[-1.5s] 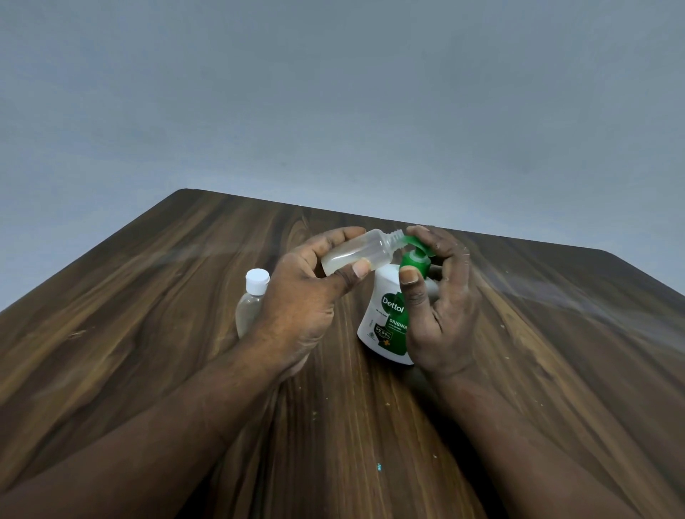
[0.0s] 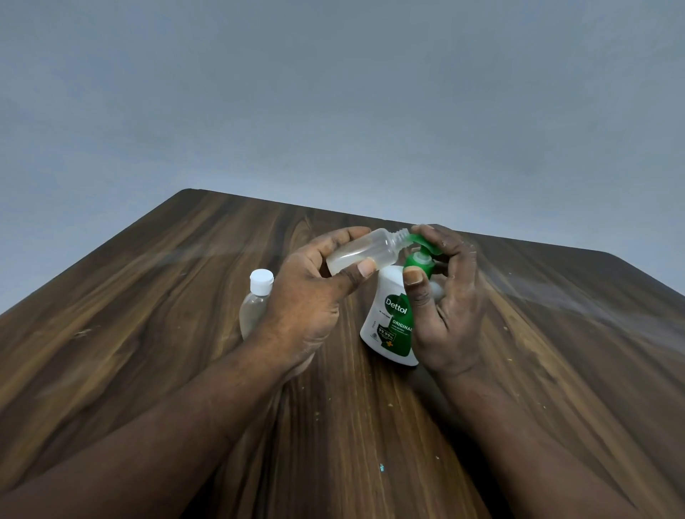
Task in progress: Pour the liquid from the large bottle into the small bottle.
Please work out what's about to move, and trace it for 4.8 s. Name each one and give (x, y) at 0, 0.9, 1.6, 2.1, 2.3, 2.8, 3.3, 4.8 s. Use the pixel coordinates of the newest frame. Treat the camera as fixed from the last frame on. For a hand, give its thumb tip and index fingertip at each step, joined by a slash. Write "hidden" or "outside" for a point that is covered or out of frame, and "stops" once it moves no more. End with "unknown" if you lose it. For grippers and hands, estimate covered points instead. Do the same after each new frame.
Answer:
right hand: (417, 258)/(424, 232) (413, 263)/(424, 235) (408, 267)/(420, 238) (410, 265)/(423, 233) (406, 270)/(422, 236) (410, 266)/(423, 234) stops

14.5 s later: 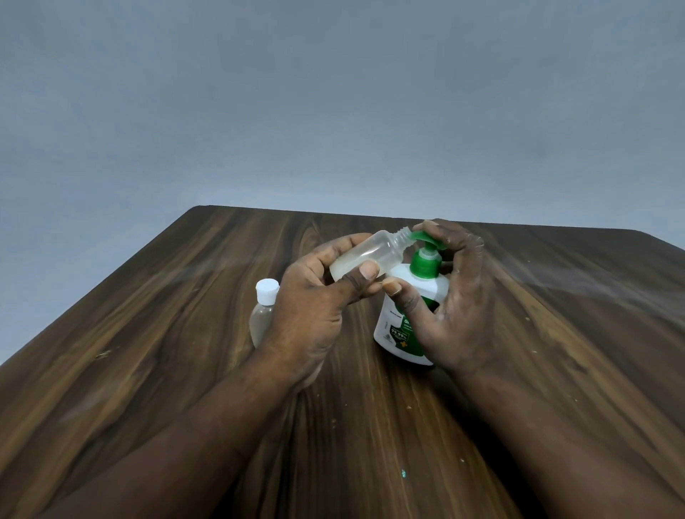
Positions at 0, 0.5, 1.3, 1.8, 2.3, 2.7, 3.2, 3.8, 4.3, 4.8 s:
white Dettol bottle with green pump: (404, 316) (412, 318) (417, 294) stops

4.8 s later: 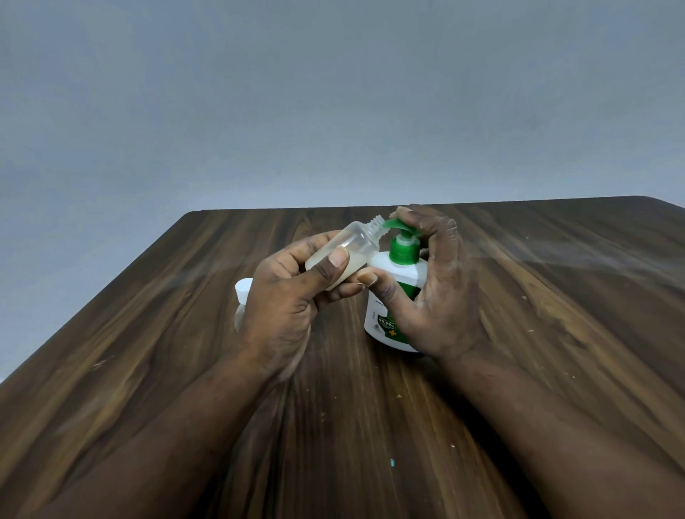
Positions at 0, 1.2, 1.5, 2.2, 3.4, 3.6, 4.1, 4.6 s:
right hand: (371, 263)/(403, 216) (368, 263)/(399, 210) (366, 267)/(399, 217) (364, 273)/(401, 217) (360, 274)/(403, 217) (364, 270)/(401, 212) (360, 276)/(404, 217) (362, 269)/(402, 213)

